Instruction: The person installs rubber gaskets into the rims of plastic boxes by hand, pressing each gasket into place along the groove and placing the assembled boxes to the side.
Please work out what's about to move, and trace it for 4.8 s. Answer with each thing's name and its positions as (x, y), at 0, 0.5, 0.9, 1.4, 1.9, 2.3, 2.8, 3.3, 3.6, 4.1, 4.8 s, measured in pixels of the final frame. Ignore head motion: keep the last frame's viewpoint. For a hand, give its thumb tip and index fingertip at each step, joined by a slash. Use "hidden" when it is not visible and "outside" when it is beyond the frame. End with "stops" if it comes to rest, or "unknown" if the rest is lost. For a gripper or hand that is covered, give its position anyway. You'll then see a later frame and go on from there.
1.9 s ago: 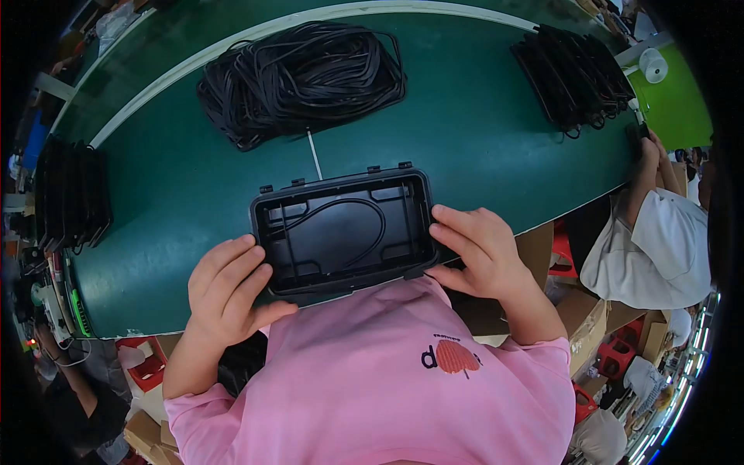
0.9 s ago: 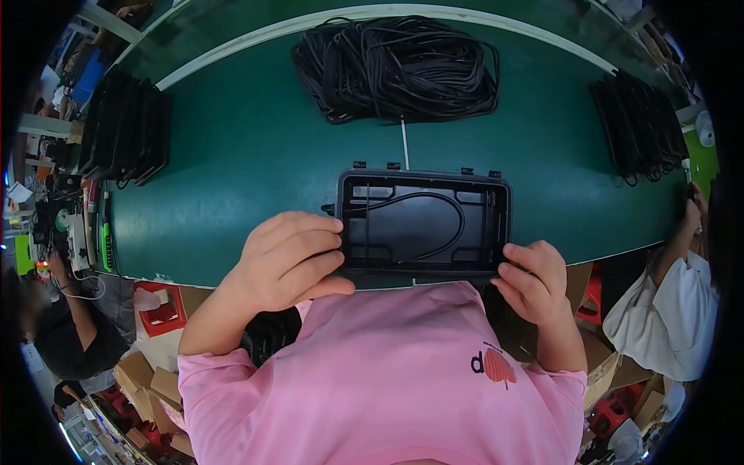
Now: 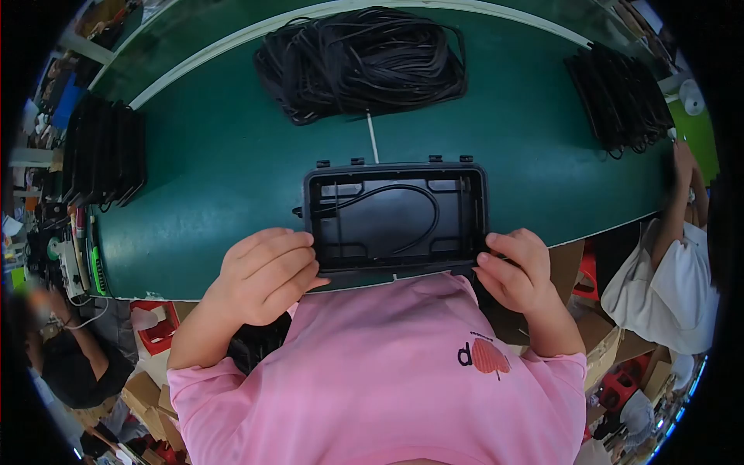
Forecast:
left hand: (322, 283)/(313, 269) (321, 279)/(319, 270) (317, 279)/(329, 273) (319, 282)/(333, 270) (320, 277)/(327, 271) (390, 167)/(388, 156) (394, 173)/(390, 166) (373, 288)/(384, 268) (359, 290)/(386, 264) (353, 273)/(373, 266) (382, 227)/(381, 167)
right hand: (474, 263)/(482, 253) (476, 271)/(477, 259) (476, 269)/(477, 255) (486, 265)/(485, 254) (472, 268)/(472, 252) (416, 161)/(416, 157) (407, 161)/(416, 163) (430, 283)/(422, 264) (439, 285)/(429, 261) (449, 275)/(440, 262) (408, 215)/(412, 149)

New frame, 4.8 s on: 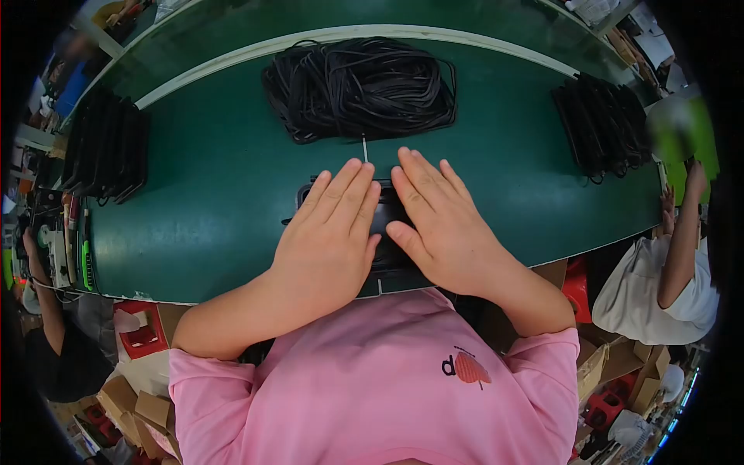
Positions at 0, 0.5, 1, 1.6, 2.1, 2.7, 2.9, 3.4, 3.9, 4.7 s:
black plastic box with cable: (387, 227) (380, 219) (381, 224) (378, 230) (381, 236) (378, 224) (320, 236) (189, 139) (181, 110) (173, 121)
black plastic box with cable: hidden hidden hidden hidden hidden hidden hidden hidden (608, 118) (388, 227)
left hand: (371, 242)/(373, 187) (358, 240)/(368, 187) (358, 229)/(365, 181) (375, 163)/(349, 181) (372, 170)/(346, 178) (377, 188)/(340, 193) (307, 211)/(285, 207) (158, 132)/(155, 147) (182, 132)/(171, 118) (327, 80)/(323, 72)

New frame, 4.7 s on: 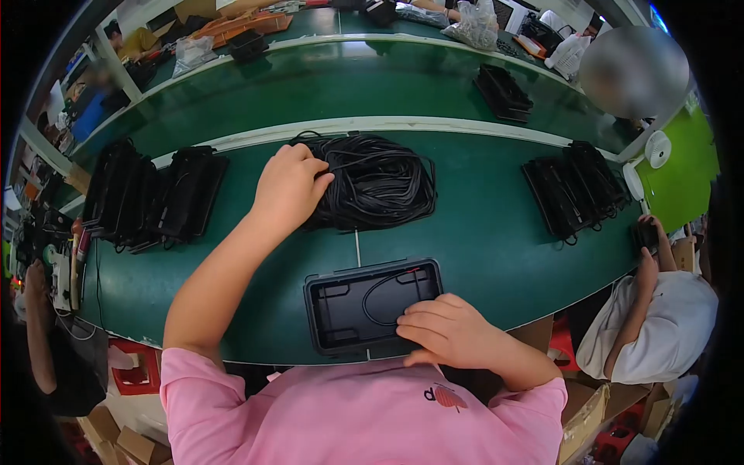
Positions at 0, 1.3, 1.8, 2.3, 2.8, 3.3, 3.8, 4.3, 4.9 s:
black rubber gasket: hidden (378, 163) (408, 171) (391, 242) (369, 304) (374, 299) stops
left hand: (326, 178)/(323, 169) (346, 170)/(339, 169) (373, 168)/(368, 163) (296, 235)/(293, 228) (295, 294)/(297, 295) (308, 281)/(304, 282) (309, 284)/(300, 290) (300, 275)/(302, 273) (305, 276)/(310, 280)
right hand: (412, 344)/(407, 327) (414, 169)/(420, 145) (444, 174)/(448, 168) (482, 222)/(481, 208) (437, 275)/(436, 268) (436, 259)/(437, 250) (433, 260)/(439, 260) (434, 249)/(432, 252) (431, 255)/(428, 259)

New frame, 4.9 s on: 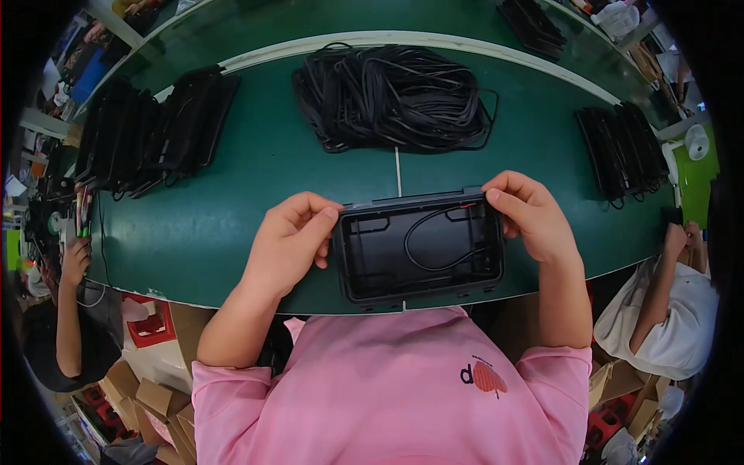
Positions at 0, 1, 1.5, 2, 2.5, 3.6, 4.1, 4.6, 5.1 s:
black plastic box with cable: (420, 248) (420, 248) (394, 236) stops
black rubber gasket: (418, 244) (419, 245) (394, 234) stops
left hand: (333, 207)/(339, 212) (335, 211)/(343, 214) (315, 184)/(320, 189) (316, 189)/(321, 191) (316, 189)/(319, 192) (355, 303)/(330, 264) (344, 305)/(330, 272) (383, 177)/(379, 168) (418, 190)/(410, 185)
right hand: (487, 191)/(481, 196) (485, 191)/(480, 196) (469, 188)/(462, 194) (471, 182)/(465, 190) (461, 183)/(459, 194) (447, 312)/(472, 270) (466, 308)/(484, 274) (441, 188)/(440, 185) (446, 179)/(437, 185)

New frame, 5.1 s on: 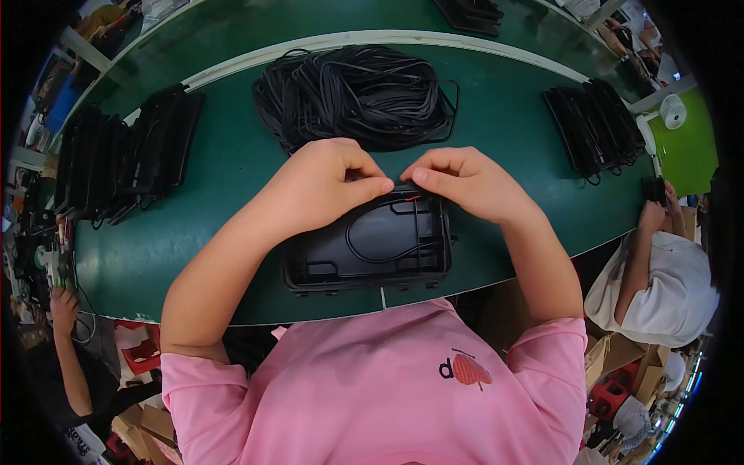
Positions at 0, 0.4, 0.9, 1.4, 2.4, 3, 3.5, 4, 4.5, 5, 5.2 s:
black plastic box with cable: (367, 239) (367, 239) (368, 239) (364, 238) (367, 236) (368, 235) (369, 233) (369, 234) (368, 225) (322, 251) (176, 188)
left hand: (383, 188)/(375, 184) (388, 195)/(377, 191) (292, 249)/(287, 216) (294, 285)/(278, 235) (304, 299)/(299, 289) (319, 303)/(319, 289) (358, 301)/(367, 281) (359, 302)/(365, 280) (363, 252)/(357, 180) (315, 305)/(283, 208) (183, 259)/(98, 172)
right hand: (411, 174)/(403, 181) (404, 186)/(400, 185) (471, 233)/(446, 209) (468, 266)/(449, 233) (442, 279)/(443, 267) (424, 289)/(428, 276) (413, 291)/(404, 274) (401, 300)/(389, 280) (366, 255)/(378, 178) (413, 268)/(420, 189) (473, 246)/(488, 192)

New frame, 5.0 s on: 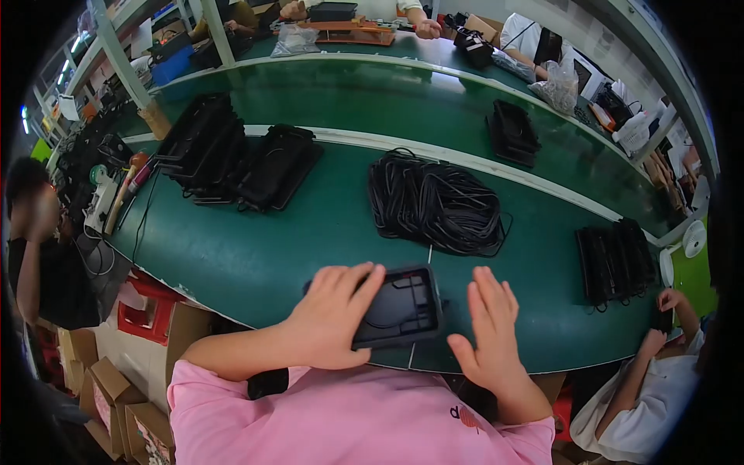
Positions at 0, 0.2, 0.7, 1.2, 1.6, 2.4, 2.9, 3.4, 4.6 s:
black plastic box with cable: (281, 166) (281, 166) (281, 166) (291, 178) stops
black plastic box with cable: (384, 308) (303, 214) (315, 252) (319, 269) stops
left hand: (363, 345)/(378, 265) (283, 266)/(258, 165) (300, 290)/(298, 210) (293, 129)/(293, 119) (301, 137)/(305, 131) (310, 135)/(311, 134) stops
right hand: (449, 337)/(472, 283) (492, 337)/(514, 298) (434, 225)/(432, 207) (310, 136)/(318, 143) (316, 141)/(321, 144) stops

